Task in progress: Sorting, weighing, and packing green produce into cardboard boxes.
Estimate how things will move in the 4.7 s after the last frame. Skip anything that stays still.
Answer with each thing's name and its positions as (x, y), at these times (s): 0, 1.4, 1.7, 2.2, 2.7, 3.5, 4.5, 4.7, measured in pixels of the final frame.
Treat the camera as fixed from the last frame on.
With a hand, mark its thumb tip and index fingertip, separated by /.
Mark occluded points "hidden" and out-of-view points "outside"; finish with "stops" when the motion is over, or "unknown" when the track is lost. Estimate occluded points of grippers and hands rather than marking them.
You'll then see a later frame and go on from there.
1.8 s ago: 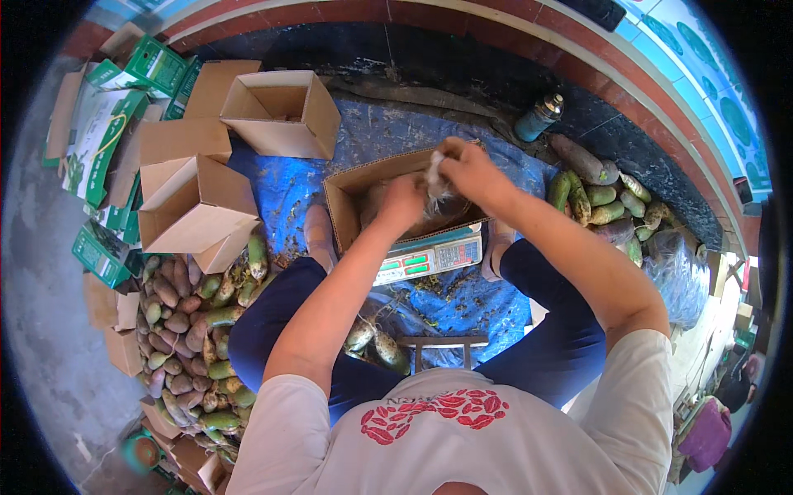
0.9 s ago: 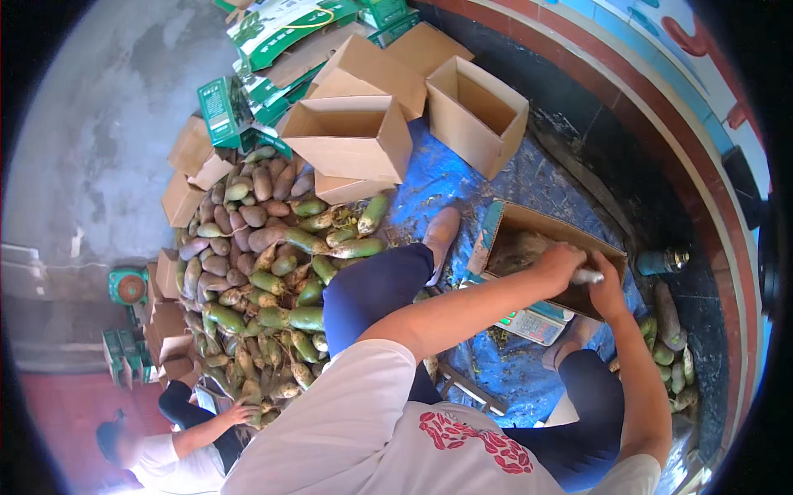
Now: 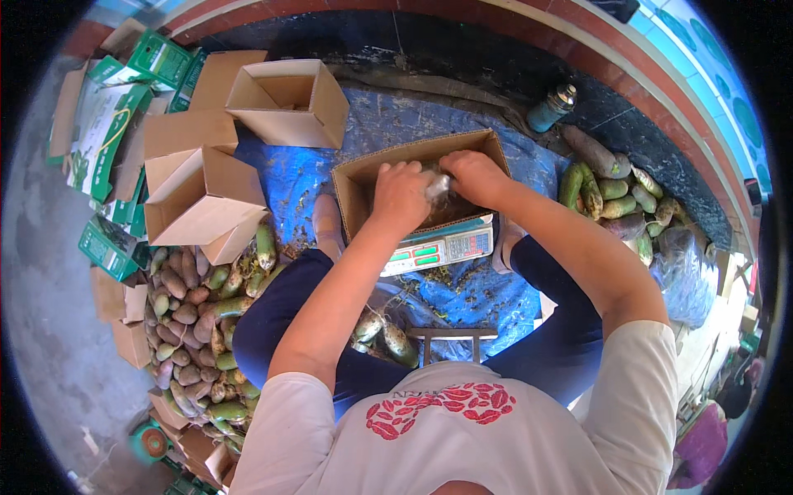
cardboard box with bagged produce: (419, 186) (706, 408) (660, 448) (565, 422) (567, 428) (544, 432) hidden hidden
clear plastic bag of produce: (430, 194) (704, 333) (704, 333) (704, 333) hidden hidden hidden hidden
cardboard box of white plastic bags: hidden (634, 355) (634, 355) (634, 355) (634, 355) (624, 337) (640, 281) (637, 255)
left hand: (428, 192)/(433, 182) (703, 287)/(679, 271) (645, 407)/(629, 398) (635, 336)/(624, 323) (296, 195)/(312, 155) (211, 264)/(213, 249) (240, 283)/(242, 275) (249, 288)/(249, 282)
right hand: (457, 178)/(446, 168) (733, 401)/(735, 394) (670, 466)/(677, 458) (592, 444)/(593, 443) (557, 410)/(561, 403) (597, 343)/(592, 340) (630, 319)/(629, 308) (628, 293)/(626, 282)

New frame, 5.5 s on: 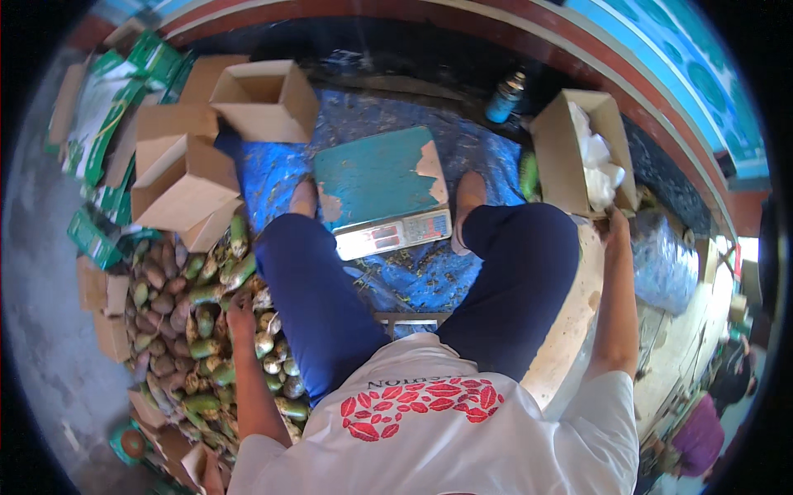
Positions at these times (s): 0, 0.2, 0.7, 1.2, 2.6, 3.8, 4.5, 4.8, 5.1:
cardboard box of white plastic bags: (585, 155) (584, 165) (578, 159) (576, 157) (526, 165) (526, 165) (528, 170) stops
pale green radish: hidden hidden (303, 278) (303, 278) (319, 277) (317, 289) (260, 406) (320, 447) (319, 439)
left hand: (248, 297)/(243, 295) (260, 301)/(259, 301) (286, 339)/(284, 339) (302, 355)/(296, 352) (312, 285)/(300, 260) (315, 306)/(311, 311) (263, 417)/(262, 425) (309, 465)/(308, 465) (298, 443)/(288, 439)
right hand: (608, 202)/(602, 203) (609, 206)/(597, 205) (597, 209)/(588, 206) (624, 211)/(620, 208) (544, 128)/(542, 115) (537, 133)/(533, 121) (528, 126)/(522, 117) (529, 127)/(523, 116) (519, 130)/(514, 120)

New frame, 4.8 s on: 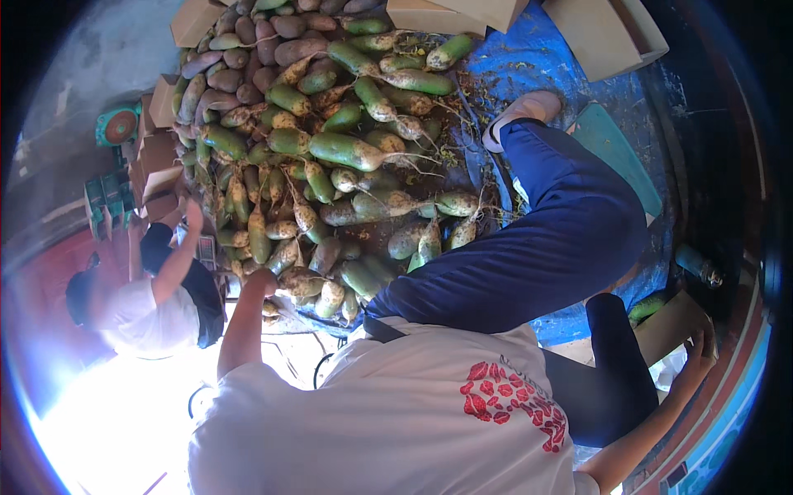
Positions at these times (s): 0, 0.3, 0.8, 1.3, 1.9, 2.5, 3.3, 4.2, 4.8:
pair of empty cardboard boxes: (477, 10) (477, 10) (477, 10) (477, 10) (477, 10) (477, 10) outside outside hidden
left hand: (272, 289)/(270, 286) (284, 262)/(277, 249) (405, 150)/(422, 121) (374, 115)/(375, 113) (317, 241)/(305, 238) (400, 148)/(408, 137) outside outside unknown
right hand: (705, 332)/(708, 318) (703, 328)/(706, 314) (693, 338)/(697, 328) (692, 327)/(695, 314) (690, 322)/(694, 309) (688, 319)/(695, 306) (688, 308)/(694, 295) (688, 309)/(698, 298) unknown

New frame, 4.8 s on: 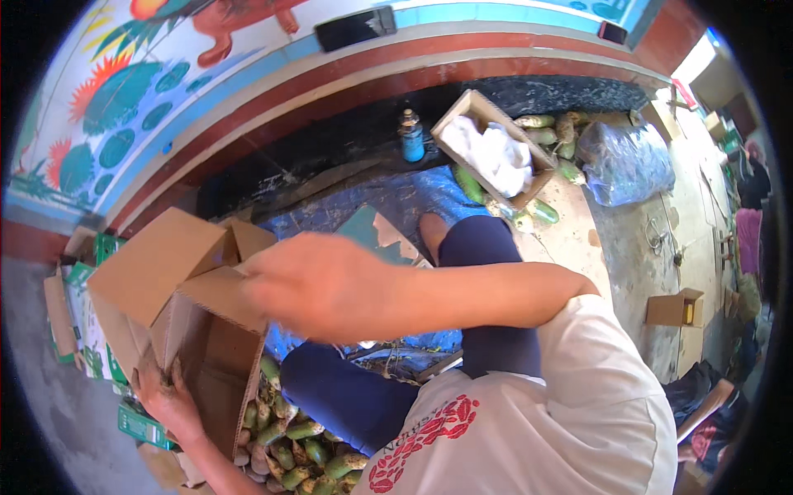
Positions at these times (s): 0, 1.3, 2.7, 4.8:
pair of empty cardboard boxes: (186, 316) (656, 182) (593, 131) (579, 137)
empty cardboard box: (236, 374) (236, 374) (236, 374) (221, 360)
left hand: (169, 366)/(148, 356) (184, 320)/(168, 298) (228, 362)/(224, 357) (253, 354)/(249, 348)
right hand: (287, 318)/(266, 294) (685, 220)/(694, 212) (611, 149)/(617, 148) (275, 253)/(265, 247)

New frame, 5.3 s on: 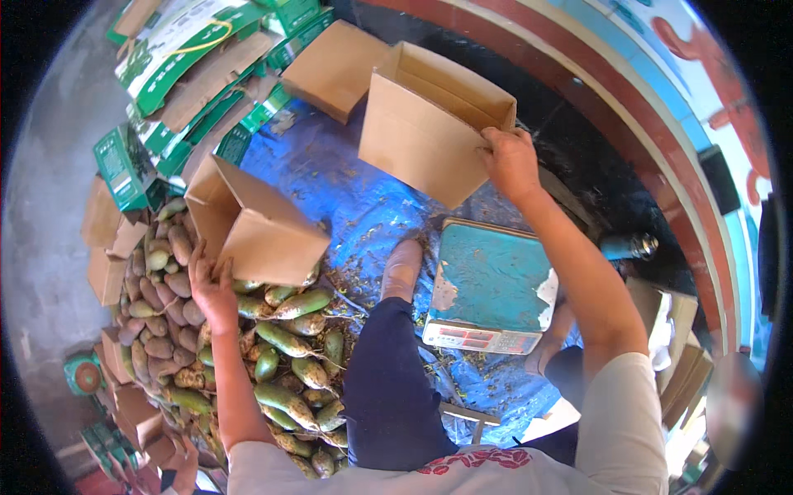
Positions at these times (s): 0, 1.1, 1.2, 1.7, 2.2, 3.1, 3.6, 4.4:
empty cardboard box: (434, 124) (610, 469) (604, 465) (615, 450) (608, 449) stops
empty cardboard box: (252, 225) (288, 222) (281, 212) (342, 134) (720, 236) hidden (690, 439) (694, 408)
left hand: (231, 262)/(221, 266) (237, 267)/(219, 262) (228, 258)/(212, 254) (209, 274)/(185, 243) (624, 424)/(642, 436) (560, 374)/(596, 351) (429, 330)/(435, 292) (339, 331)/(341, 311)
right hand: (487, 152)/(491, 143) (611, 494)/outside (607, 486)/(603, 490) (612, 449)/(618, 448) unknown

